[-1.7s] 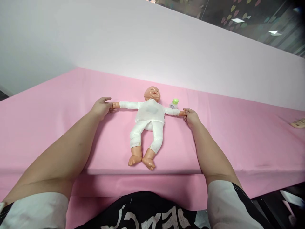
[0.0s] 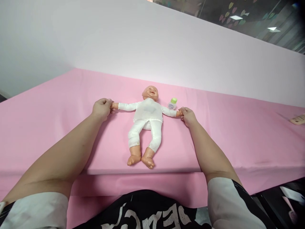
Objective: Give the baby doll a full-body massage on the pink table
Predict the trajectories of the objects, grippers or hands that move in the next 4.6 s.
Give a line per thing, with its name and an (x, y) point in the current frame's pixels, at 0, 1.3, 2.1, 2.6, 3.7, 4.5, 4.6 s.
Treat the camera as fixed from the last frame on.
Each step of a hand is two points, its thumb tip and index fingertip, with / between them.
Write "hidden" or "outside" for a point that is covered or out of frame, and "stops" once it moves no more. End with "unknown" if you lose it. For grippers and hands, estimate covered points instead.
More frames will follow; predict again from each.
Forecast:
right hand: (179, 107)/(180, 111) (178, 107)/(179, 110) (175, 108)/(179, 107) (159, 117)/(153, 114) (176, 105)/(179, 103) (177, 106)/(183, 100) (180, 107)/(185, 103)

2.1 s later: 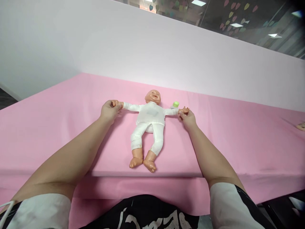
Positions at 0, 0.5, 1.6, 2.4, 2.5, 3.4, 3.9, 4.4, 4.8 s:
left hand: (122, 105)/(118, 103) (143, 120)/(149, 116) (129, 106)/(126, 103) (131, 105)/(129, 103) (126, 104)/(123, 103) (145, 120)/(148, 115) (144, 117)/(146, 113) (119, 102)/(117, 103) (121, 100)/(119, 100)
right hand: (177, 111)/(181, 111) (161, 121)/(156, 117) (178, 109)/(181, 107) (179, 110)/(185, 104) (182, 111)/(187, 107) (161, 120)/(160, 115) (163, 118)/(161, 112) (181, 110)/(186, 108) (182, 107)/(189, 105)

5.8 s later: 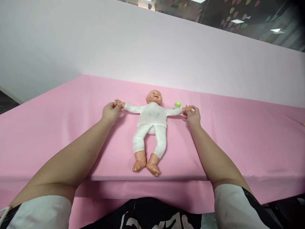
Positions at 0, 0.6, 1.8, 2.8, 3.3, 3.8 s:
left hand: (122, 105)/(120, 106) (128, 104)/(127, 102) (123, 105)/(122, 106) (130, 107)/(127, 103) (124, 114)/(123, 108) (143, 136)/(152, 117)
right hand: (184, 110)/(188, 107) (180, 110)/(184, 107) (181, 112)/(183, 112) (177, 110)/(180, 105) unknown

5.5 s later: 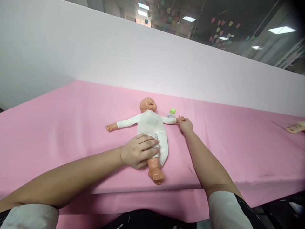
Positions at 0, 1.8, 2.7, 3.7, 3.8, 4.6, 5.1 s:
left hand: (152, 159)/(160, 153) (154, 143)/(155, 131) (156, 160)/(161, 149) (153, 139)/(155, 129) (153, 139)/(155, 129) (153, 149)/(157, 137) (150, 135)/(151, 125)
right hand: (177, 119)/(179, 120) (169, 118)/(173, 114) unknown

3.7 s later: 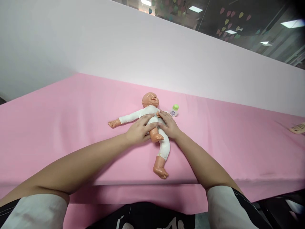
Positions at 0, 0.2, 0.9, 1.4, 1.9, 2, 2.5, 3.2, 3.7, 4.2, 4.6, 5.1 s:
left hand: (156, 134)/(158, 125) (156, 135)/(158, 125) (156, 144)/(160, 133) (152, 131)/(153, 120) (154, 132)/(155, 122) (154, 136)/(156, 126) (156, 148)/(162, 137) (153, 132)/(155, 122) (155, 150)/(161, 140) (156, 149)/(160, 136) (146, 123)/(146, 114) (154, 139)/(155, 126)
right hand: (157, 124)/(156, 113) (158, 123)/(159, 112) (180, 114)/(184, 113) (162, 121)/(158, 112) (162, 120)/(160, 111) (164, 118)/(164, 108) (180, 116)/(183, 115) (161, 121)/(155, 113) (171, 114)/(173, 107) (182, 114)/(185, 113) (162, 120)/(161, 111) (163, 119)/(166, 108)

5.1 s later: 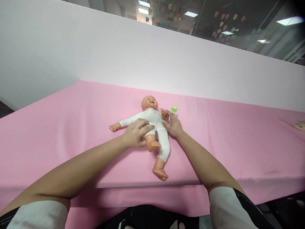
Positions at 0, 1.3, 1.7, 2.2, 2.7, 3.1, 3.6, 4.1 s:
baby doll in white outfit: (152, 125) (147, 124) (146, 124) (141, 125) (142, 123) (143, 124) stops
left hand: (154, 141)/(154, 128) (142, 121)/(139, 117) (138, 117)/(129, 109) (121, 108)/(117, 105) unknown
right hand: (162, 121)/(165, 110) (152, 132)/(150, 123) (148, 179)/(135, 148) (130, 195)/(128, 174) (139, 181)/(138, 170) (134, 180)/(138, 163) (145, 145)/(151, 128) (150, 128)/(150, 118)

